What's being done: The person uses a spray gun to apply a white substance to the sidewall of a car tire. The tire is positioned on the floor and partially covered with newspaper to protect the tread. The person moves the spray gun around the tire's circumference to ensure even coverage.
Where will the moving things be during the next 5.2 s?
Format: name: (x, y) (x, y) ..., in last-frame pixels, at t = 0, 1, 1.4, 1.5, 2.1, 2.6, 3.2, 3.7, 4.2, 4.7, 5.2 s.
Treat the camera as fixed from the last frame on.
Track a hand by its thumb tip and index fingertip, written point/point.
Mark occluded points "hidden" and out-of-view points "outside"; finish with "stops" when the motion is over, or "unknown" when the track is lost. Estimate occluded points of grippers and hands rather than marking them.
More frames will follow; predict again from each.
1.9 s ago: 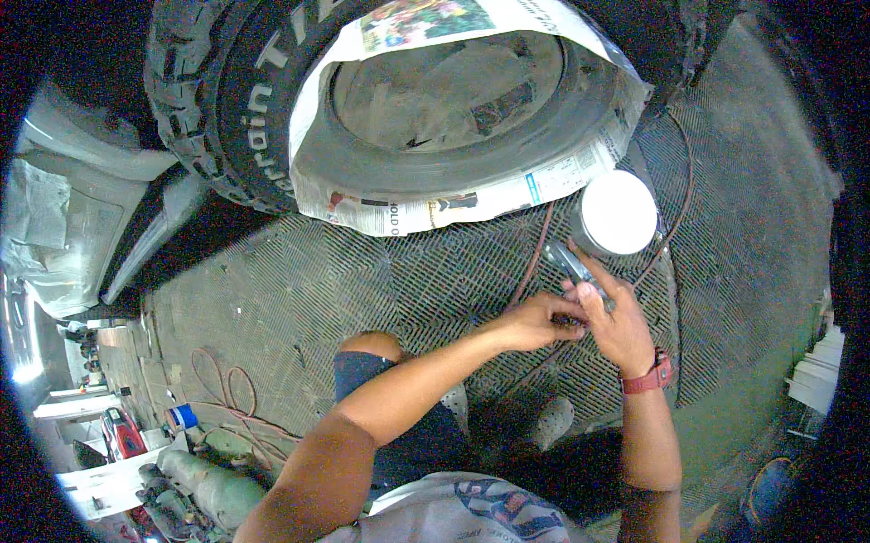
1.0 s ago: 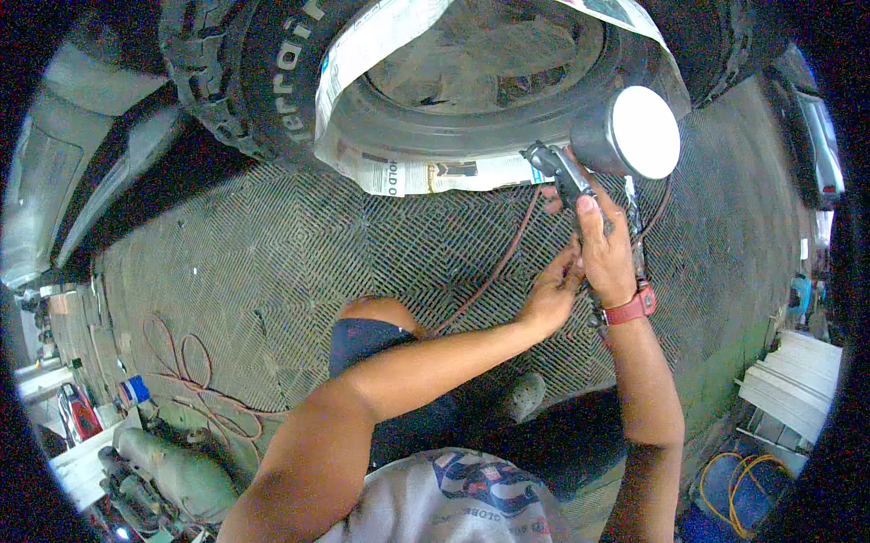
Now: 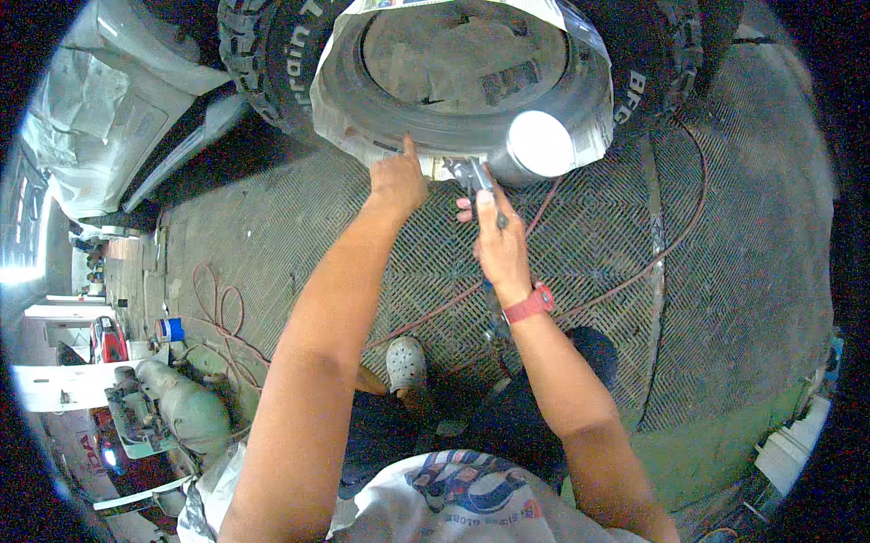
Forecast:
metal spray gun with paint cup and air hose: (487, 181) (562, 215) (513, 202) (509, 200) (505, 197) (544, 194) (592, 202) (590, 200) (577, 196) (580, 196) (546, 188)
small dark wiping cloth: hidden hidden hidden hidden hidden hidden (575, 64) (374, 55) hidden hidden hidden
left hand: (422, 177)/(405, 141) (524, 152)/(513, 148) (393, 132)/(385, 120) (391, 134)/(384, 121) (390, 83)/(383, 79) (460, 30)/(451, 24) (586, 58)/(594, 64) (359, 32)/(369, 24) (429, 29)/(420, 30) (567, 101)/(559, 91) (504, 284)/(514, 276)
right hand: (480, 193)/(482, 170) (566, 228)/(561, 201) (512, 214)/(515, 181) (504, 217)/(511, 183) (501, 214)/(511, 180) (552, 211)/(530, 186) (609, 216)/(573, 193) (605, 216)/(570, 192) (597, 213)/(559, 190) (594, 209)/(557, 191) (555, 193)/(523, 194)

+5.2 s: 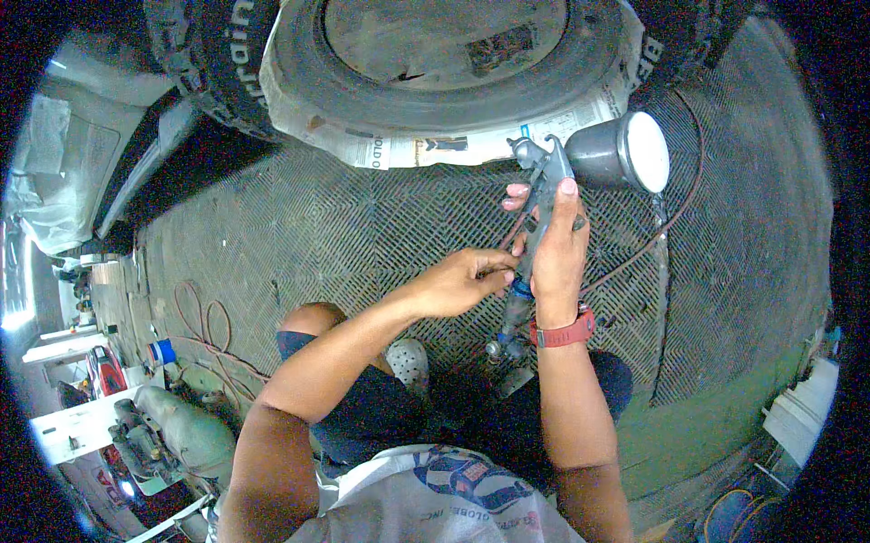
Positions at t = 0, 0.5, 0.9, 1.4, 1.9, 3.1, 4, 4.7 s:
metal spray gun with paint cup and air hose: (555, 170) (529, 144) (494, 103) (509, 102) (518, 96) (522, 105) (512, 109) (505, 103)
small dark wiping cloth: hidden (472, 236) (451, 201) (454, 205) hidden hidden hidden (455, 205)
left hand: (512, 281)/(521, 270) (503, 247)/(510, 245) (481, 204)/(485, 205) (487, 211)/(488, 215) (492, 214)/(510, 201) (475, 159)/(470, 131) (466, 160)/(469, 148) (484, 224)/(479, 219)
right hand: (571, 177)/(528, 178) (520, 155)/(518, 132) (478, 113)/(475, 105) (510, 109)/(475, 119) (513, 103)/(483, 113) (529, 121)/(507, 104) (526, 122)/(488, 130) (523, 106)/(473, 125)

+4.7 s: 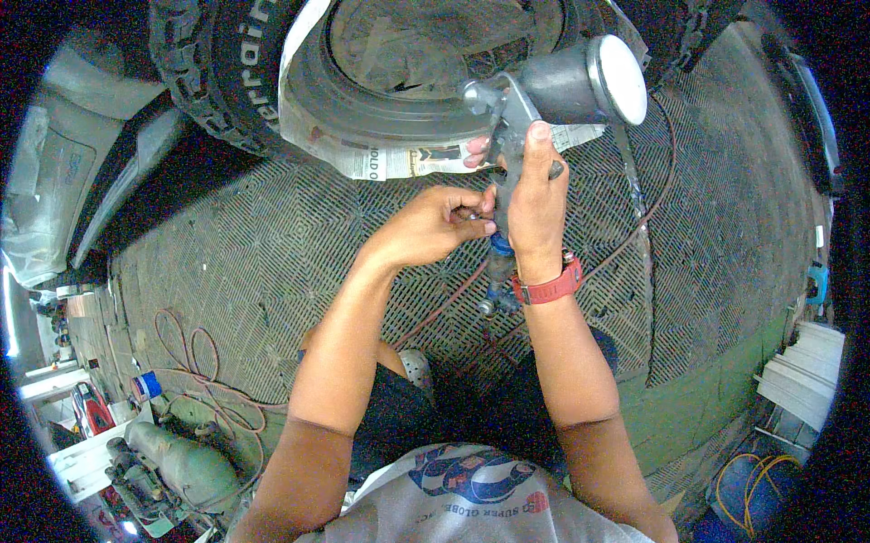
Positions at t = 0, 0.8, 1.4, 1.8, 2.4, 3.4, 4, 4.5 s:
metal spray gun with paint cup and air hose: (517, 114) (517, 134) (466, 145) (468, 137) (527, 137) (584, 133) (494, 153) (583, 143)
small dark wiping cloth: (464, 214) (474, 235) hidden hidden hidden hidden hidden hidden
left hand: (495, 231)/(487, 226) (502, 245)/(502, 240) (450, 279)/(448, 267) (452, 281)/(449, 271) (455, 278)/(459, 269) (467, 272)/(470, 263) (468, 272)/(469, 264) (481, 273)/(477, 255)
right hand: (545, 120)/(487, 135) (542, 132)/(494, 147) (480, 132)/(448, 151) (485, 125)/(452, 144) (533, 133)/(508, 149) (583, 134)/(564, 138) (507, 148)/(480, 167) (589, 147)/(565, 160)

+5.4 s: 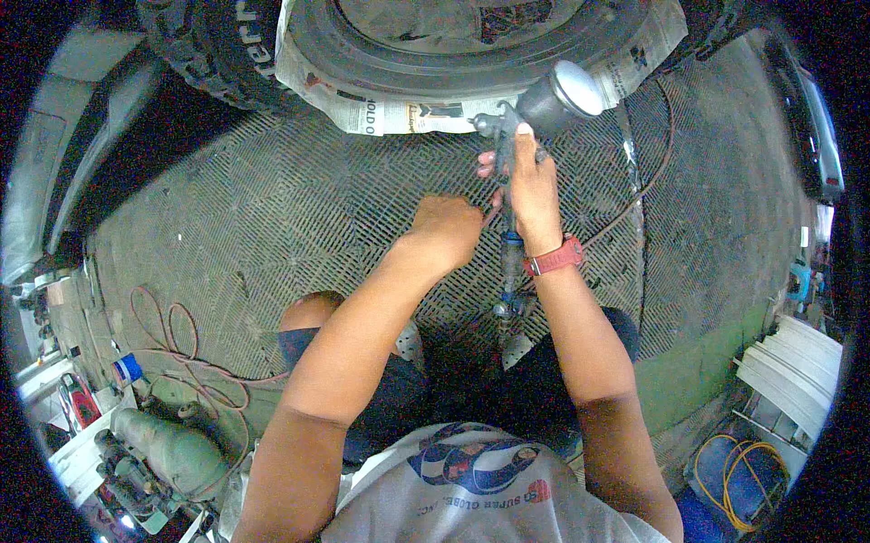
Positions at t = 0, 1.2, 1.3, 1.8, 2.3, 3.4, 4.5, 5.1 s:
metal spray gun with paint cup and air hose: (510, 126) (604, 137) (591, 142) (650, 135) (629, 142) (674, 129) (672, 129) (624, 110)
left hand: (464, 237)/(461, 230) (479, 243)/(472, 229) (481, 243)/(474, 228) (482, 241)/(474, 226) (475, 210)/(469, 194) (430, 183)/(426, 165) (429, 185)/(426, 169) (422, 183)/(422, 165)
right hand: (523, 126)/(492, 140) (603, 146)/(579, 150) (598, 151)/(571, 154) (658, 147)/(622, 137) (649, 151)/(609, 129) (707, 156)/(660, 98) (701, 157)/(657, 106) (650, 124)/(602, 89)

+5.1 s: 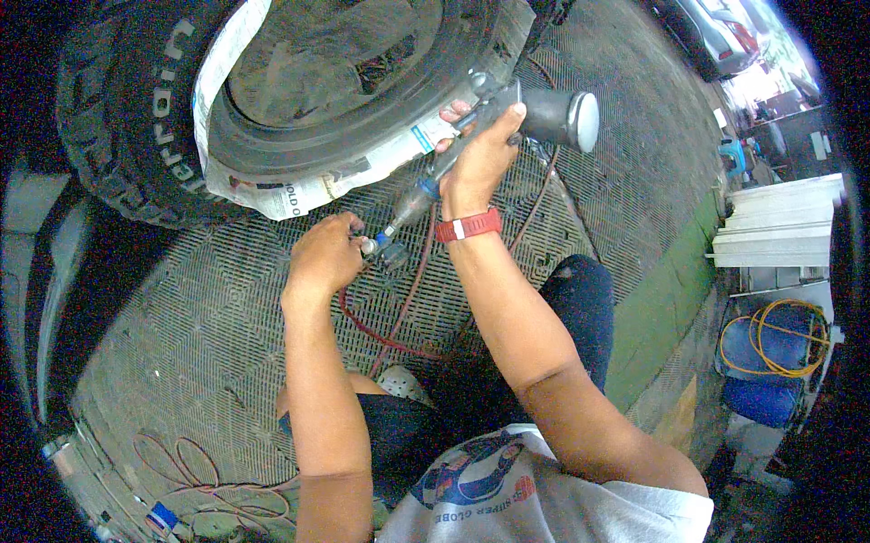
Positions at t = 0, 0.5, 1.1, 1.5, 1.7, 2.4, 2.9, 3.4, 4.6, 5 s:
metal spray gun with paint cup and air hose: (500, 105) (501, 84) (476, 90) (499, 89) (509, 81) (494, 109) (464, 125) (511, 98) (445, 121) (424, 121)
right hand: (526, 106)/(476, 95) (532, 93)/(479, 68) (498, 91)/(457, 84) (519, 94)/(478, 81) (529, 87)/(487, 74) (515, 107)/(474, 103) (478, 119)/(445, 134) (522, 102)/(487, 103) (459, 106)/(431, 125) (432, 112)/(410, 134)

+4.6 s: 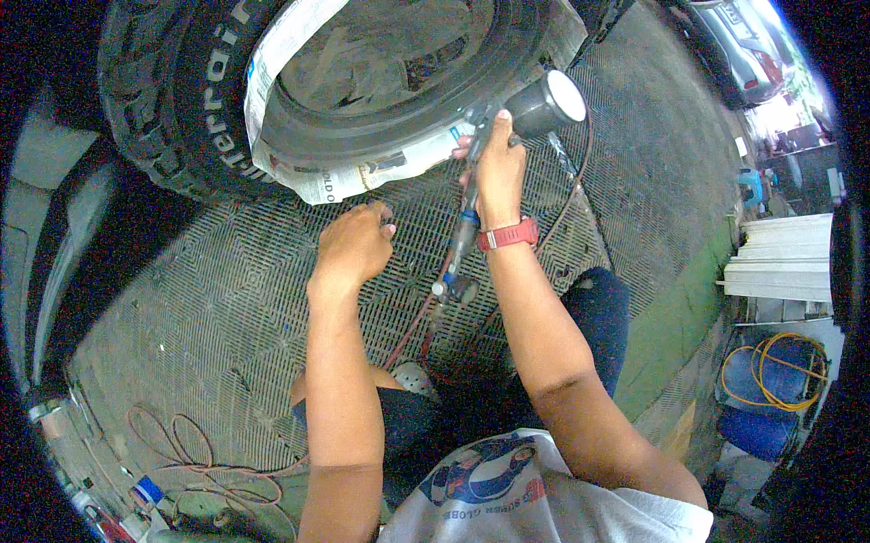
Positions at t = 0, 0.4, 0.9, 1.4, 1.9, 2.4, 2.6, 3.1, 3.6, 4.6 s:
metal spray gun with paint cup and air hose: (489, 124) (469, 121) (387, 114) (419, 127) (388, 120) (400, 142) (407, 154) (385, 134) (406, 182) (440, 184)
small dark wiping cloth: (386, 221) (385, 221) (382, 226) (382, 223) (383, 224) (380, 228) (380, 228) (364, 235) (349, 242) (327, 241)
left hand: (388, 227)/(382, 216) (387, 229)/(380, 217) (386, 231)/(374, 223) (384, 231)/(376, 222) (383, 232)/(375, 224) (380, 233)/(374, 224) (380, 232)/(374, 225) (372, 243)/(372, 241) (350, 247)/(343, 240) (331, 243)/(325, 236)
right hand: (505, 111)/(474, 126) (479, 113)/(452, 133) (406, 91)/(361, 122) (429, 112)/(406, 136) (409, 97)/(366, 127) (416, 126)/(386, 153) (418, 139)/(392, 170) (412, 122)/(355, 145) (413, 187)/(388, 196) (445, 186)/(422, 192)

